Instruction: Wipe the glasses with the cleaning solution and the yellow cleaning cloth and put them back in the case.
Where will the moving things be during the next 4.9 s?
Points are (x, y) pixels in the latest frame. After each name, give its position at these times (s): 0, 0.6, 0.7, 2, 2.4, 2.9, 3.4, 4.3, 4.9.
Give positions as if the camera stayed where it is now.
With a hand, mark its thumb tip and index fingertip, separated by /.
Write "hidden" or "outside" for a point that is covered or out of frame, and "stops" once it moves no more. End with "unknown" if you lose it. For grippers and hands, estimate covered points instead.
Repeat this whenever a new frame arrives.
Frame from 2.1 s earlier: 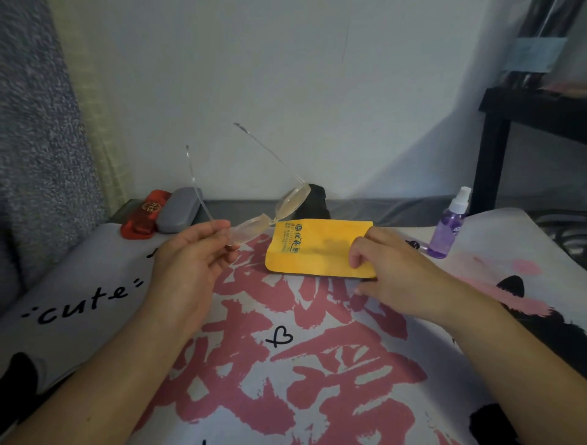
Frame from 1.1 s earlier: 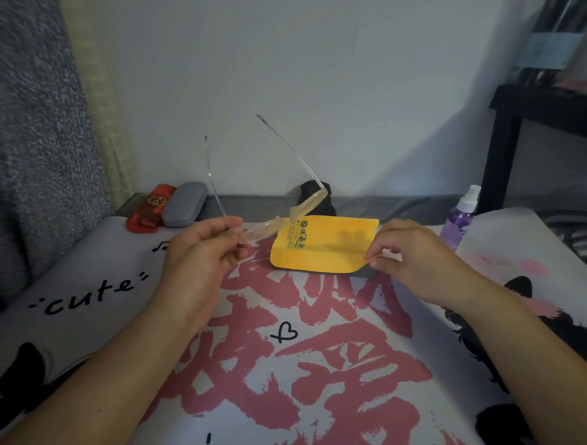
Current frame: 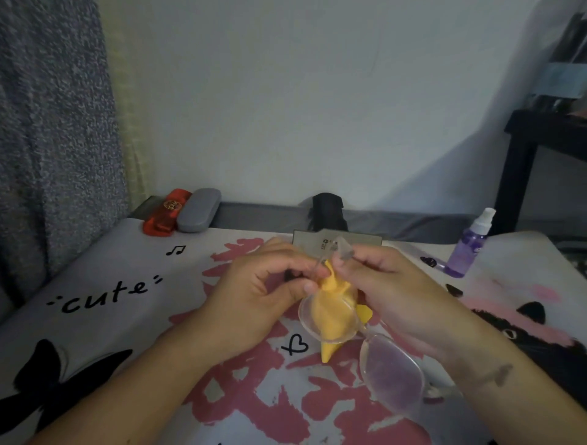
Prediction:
clear-framed eyeglasses: (363, 337) (371, 342) (368, 351) (349, 342) (351, 338) (363, 353) (369, 354) (359, 350) (362, 360)
yellow cleaning cloth: (334, 310) (338, 341) (330, 344) (325, 341) (328, 340) (328, 339) (326, 341) (317, 334) (322, 341)
left hand: (318, 279)/(328, 266) (325, 288)/(335, 273) (327, 293)/(334, 282) (310, 270)/(323, 269) (313, 272)/(329, 265) (319, 276)/(333, 266) (324, 279)/(337, 274) (326, 283)/(329, 273) (330, 282)/(342, 284)
right hand: (332, 252)/(329, 283) (320, 316)/(315, 314) (318, 320)/(313, 321) (334, 327)/(320, 333) (311, 299)/(316, 321) (316, 318)/(308, 312) (312, 321)/(312, 318) (315, 305)/(306, 312) (313, 329)/(304, 324)

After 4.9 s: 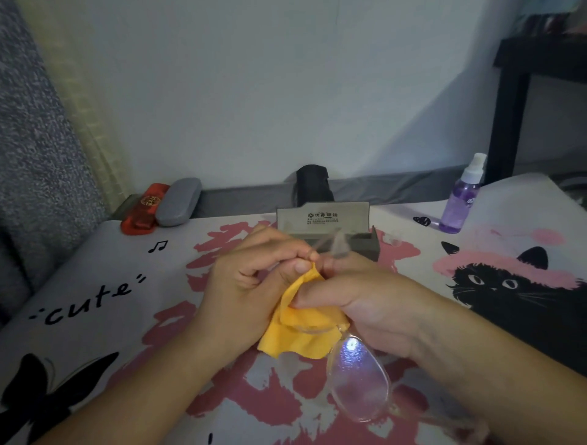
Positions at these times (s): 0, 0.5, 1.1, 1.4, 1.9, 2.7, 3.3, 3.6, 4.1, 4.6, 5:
clear-framed eyeglasses: (345, 334) (336, 322) (302, 313) (315, 358) (334, 339) (332, 308) (324, 303) (332, 316) (331, 344) (321, 349) (315, 354)
yellow cleaning cloth: (304, 319) (298, 304) (302, 316) (302, 335) (301, 307) (313, 273) (302, 258) (307, 281) (309, 321) (305, 325) (300, 326)
left hand: (305, 257)/(317, 258) (298, 243)/(315, 240) (267, 231)/(277, 233) (297, 255)/(307, 260) (305, 247)/(312, 247) (286, 233)/(298, 233) (281, 238)/(290, 230) (288, 243)/(300, 241) (298, 255)/(305, 258) (300, 258)/(310, 259) (301, 257)/(315, 261)
right hand: (292, 309)/(281, 305) (282, 277)/(277, 283) (294, 303)/(288, 310) (292, 330)/(283, 324) (277, 301)/(279, 295) (300, 261)/(302, 245) (293, 259)/(306, 266) (301, 269)/(302, 253) (295, 327)/(276, 291) (296, 331)/(275, 297) (281, 312)/(269, 272)

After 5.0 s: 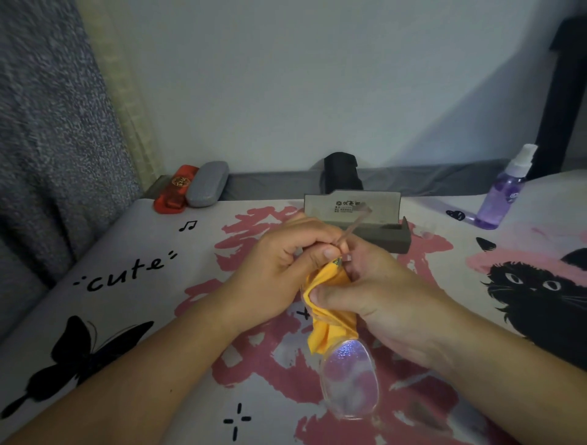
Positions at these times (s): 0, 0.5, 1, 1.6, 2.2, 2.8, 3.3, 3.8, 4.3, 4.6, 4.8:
clear-framed eyeglasses: (345, 338) (353, 270) (279, 181) (307, 184) (359, 196) (337, 214) (335, 222) (345, 231) (344, 233) (341, 235) (343, 239)
yellow cleaning cloth: (330, 310) (363, 241) (382, 227) (373, 204) (326, 231) (314, 239) (318, 234) (324, 242) (327, 235) (327, 236) (337, 238)
left hand: (335, 242)/(348, 247) (302, 211)/(316, 215) (261, 192)/(265, 199) (285, 204)/(290, 209) (293, 205)/(300, 211) (303, 217)/(310, 233) (300, 209)/(307, 222) (315, 217)/(317, 236) (312, 218)/(319, 231) (313, 219)/(322, 234) (317, 218)/(325, 232)
right hand: (311, 295)/(301, 255) (360, 225)/(357, 216) (367, 202)/(378, 181) (397, 178)/(389, 206) (349, 217)/(329, 189) (326, 246)/(324, 245) (332, 241)/(319, 241) (310, 250)/(339, 261) (319, 250)/(329, 255) (309, 258)/(329, 257) (324, 243)/(344, 249)

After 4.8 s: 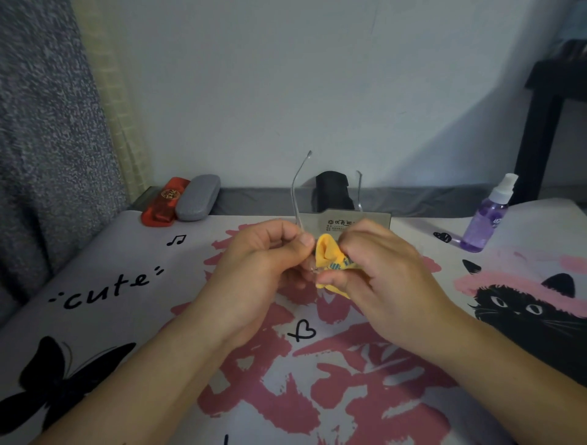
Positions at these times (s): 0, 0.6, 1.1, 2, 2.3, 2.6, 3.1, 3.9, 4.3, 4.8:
clear-framed eyeglasses: (338, 261) (310, 231) (325, 330) (340, 337) (355, 326) (337, 299) (321, 281) stops
yellow cleaning cloth: (331, 260) (430, 198) (337, 300) (309, 324) (330, 324) (377, 243) (388, 239) (362, 258) (384, 265) (408, 254)
left hand: (312, 240)/(319, 254) (252, 210)/(266, 210) (294, 234)/(312, 232) (316, 248)/(333, 255) (309, 243)/(324, 249) (286, 231)/(302, 236) (267, 215)/(280, 215) (267, 222)/(282, 219) stops
right hand: (318, 265)/(337, 270) (456, 168)/(439, 197) (346, 256)/(318, 283) (311, 316)/(305, 293) (307, 265)/(329, 299) (385, 207)/(372, 235) (390, 212)/(402, 212) (374, 224)/(362, 220) (387, 218)/(395, 232) (432, 169)/(430, 198)

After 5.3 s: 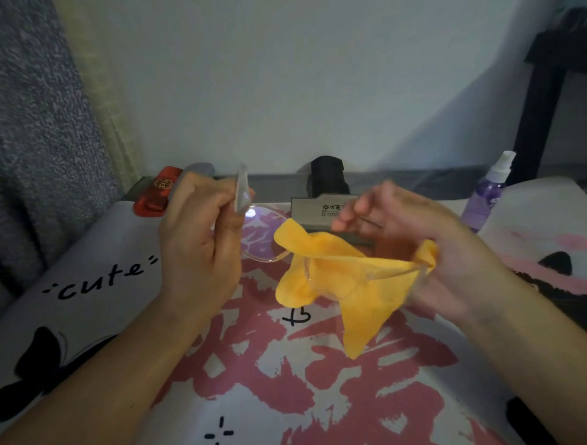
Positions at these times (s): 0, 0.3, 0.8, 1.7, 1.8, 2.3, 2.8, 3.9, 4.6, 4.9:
clear-framed eyeglasses: (299, 250) (307, 271) (306, 275) (303, 263) (302, 262) (304, 262) (306, 259) (306, 260) (309, 267) (310, 276)
yellow cleaning cloth: (353, 280) (354, 304) (347, 311) (346, 314) (342, 317) (341, 319) (358, 314) (346, 318) (351, 329) (350, 339)
left hand: (232, 189)/(243, 205) (253, 203)/(265, 203) (253, 205)/(265, 207) (251, 197)/(264, 205) (247, 195)/(260, 200) (248, 194)/(258, 201) (251, 196)/(260, 200) (254, 197)/(262, 201) (259, 200)/(266, 204) (268, 202)/(275, 206)
right hand: (373, 192)/(356, 216) (323, 269)/(320, 274) (318, 274)/(315, 294) (309, 272)/(317, 299) (313, 280)/(314, 297) (322, 292)/(320, 301) (312, 281)/(333, 305) (322, 321)/(305, 295) (333, 323)/(317, 319) (323, 347)/(318, 328)

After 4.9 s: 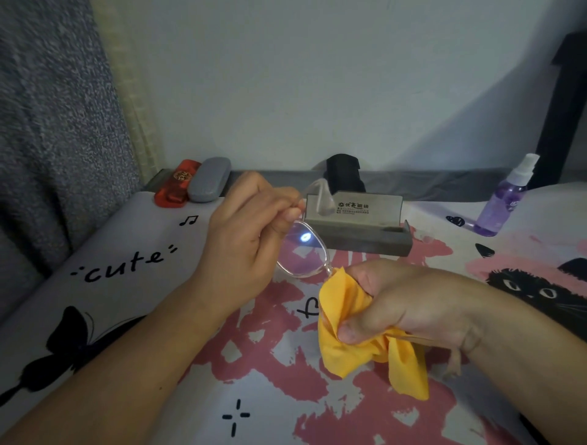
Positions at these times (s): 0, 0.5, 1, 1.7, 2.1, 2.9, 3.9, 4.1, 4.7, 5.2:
clear-framed eyeglasses: (328, 270) (327, 256) (319, 226) (297, 205) (317, 218) (359, 214) (365, 220) (356, 241) (379, 230) (365, 192)
yellow cleaning cloth: (365, 332) (356, 304) (372, 270) (356, 280) (347, 234) (391, 241) (395, 252) (392, 280) (394, 228) (440, 193)
left hand: (291, 195)/(296, 200) (288, 194)/(295, 199) (257, 182)/(267, 194) (231, 170)/(241, 178) (258, 180)/(269, 194) (288, 183)/(299, 188) (297, 205)/(301, 203) (295, 210)/(299, 206) (314, 237)/(315, 234) (314, 239)/(311, 230)
right hand: (338, 339)/(334, 320) (329, 296)/(332, 287) (362, 216)/(348, 232) (372, 221)/(379, 205) (348, 202)/(361, 157) (384, 196)/(382, 215) (380, 220)/(359, 202) (377, 284)/(341, 205) (392, 186)/(384, 195) (468, 167)/(462, 172)

